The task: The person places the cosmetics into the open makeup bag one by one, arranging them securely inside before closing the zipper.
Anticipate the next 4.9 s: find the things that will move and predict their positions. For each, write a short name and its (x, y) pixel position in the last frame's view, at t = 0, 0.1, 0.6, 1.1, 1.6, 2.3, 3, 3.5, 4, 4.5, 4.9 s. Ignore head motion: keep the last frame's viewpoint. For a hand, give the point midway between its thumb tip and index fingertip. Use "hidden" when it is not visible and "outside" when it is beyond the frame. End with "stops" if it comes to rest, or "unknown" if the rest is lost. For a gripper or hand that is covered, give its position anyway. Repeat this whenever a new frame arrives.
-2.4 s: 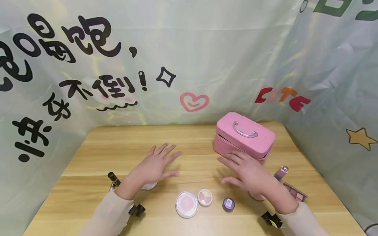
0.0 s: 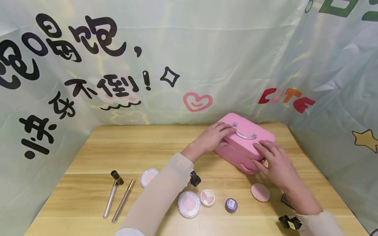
pink makeup case with silver handle: (244, 142) (242, 142) (234, 143) (228, 145) (226, 144) (225, 146) (216, 150) (210, 152) (206, 154) (203, 154) (200, 155)
left hand: (237, 137) (235, 137) (225, 139) (218, 141) (235, 152) (235, 158) (221, 163) (212, 164) (204, 165) (198, 165) (194, 164)
right hand: (256, 153) (256, 154) (248, 156) (239, 157) (247, 155) (245, 159) (233, 165) (224, 167) (216, 169) (211, 169) (207, 170)

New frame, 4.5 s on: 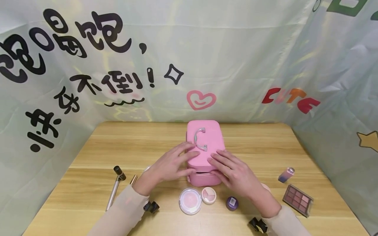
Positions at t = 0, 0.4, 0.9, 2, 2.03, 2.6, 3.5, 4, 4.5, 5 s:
pink makeup case with silver handle: (206, 152) (203, 153) (202, 152) (204, 152) (205, 152) (207, 152) (207, 151) (212, 149) (214, 149) (215, 149)
left hand: (200, 163) (196, 162) (197, 165) (202, 166) (202, 166) (202, 158) (211, 176) (208, 177) (202, 176) (200, 175)
right hand: (214, 167) (209, 168) (208, 168) (210, 166) (210, 165) (216, 162) (224, 148) (235, 146) (241, 149) (246, 152)

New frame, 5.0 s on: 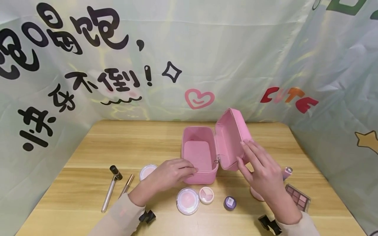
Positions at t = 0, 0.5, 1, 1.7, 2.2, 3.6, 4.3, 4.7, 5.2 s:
left hand: (198, 175) (196, 174) (196, 174) (191, 177) (195, 189) (197, 206) (196, 208) (196, 206) (196, 198)
right hand: (244, 151) (246, 158) (244, 158) (246, 160) (245, 155) (241, 151) stops

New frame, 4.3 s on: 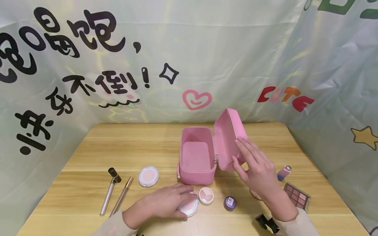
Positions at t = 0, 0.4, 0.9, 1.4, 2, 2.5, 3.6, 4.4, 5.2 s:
round clear pink blush compact: (187, 203) (186, 202) (186, 194) (190, 179) (195, 164) (199, 157) (201, 165) stops
left hand: (195, 209) (195, 207) (194, 198) (197, 183) (201, 167) (206, 159) (208, 162) (201, 160) (187, 162)

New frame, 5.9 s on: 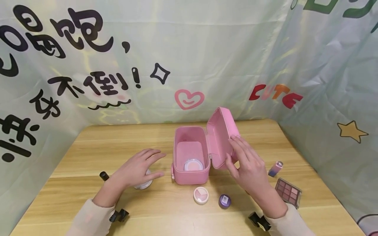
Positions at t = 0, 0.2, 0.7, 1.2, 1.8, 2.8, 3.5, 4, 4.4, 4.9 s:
round clear pink blush compact: (142, 180) (142, 180) (142, 180) (144, 179) (144, 180) (146, 177) (147, 174) (149, 172) (154, 168) (163, 159)
left hand: (167, 165) (163, 167) (156, 174) (155, 179) (153, 181) (154, 178) (157, 174) (158, 172) (163, 169) (172, 159)

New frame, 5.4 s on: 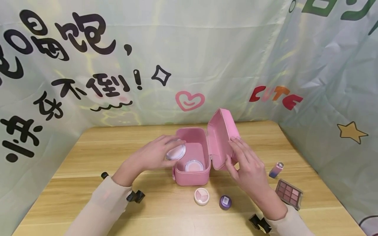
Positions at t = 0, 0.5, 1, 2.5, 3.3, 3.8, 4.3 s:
round clear pink blush compact: (175, 151) (184, 147) (190, 145) (195, 151) stops
left hand: (184, 152) (192, 148) (198, 146) (203, 147) (198, 150) (194, 152) (183, 155)

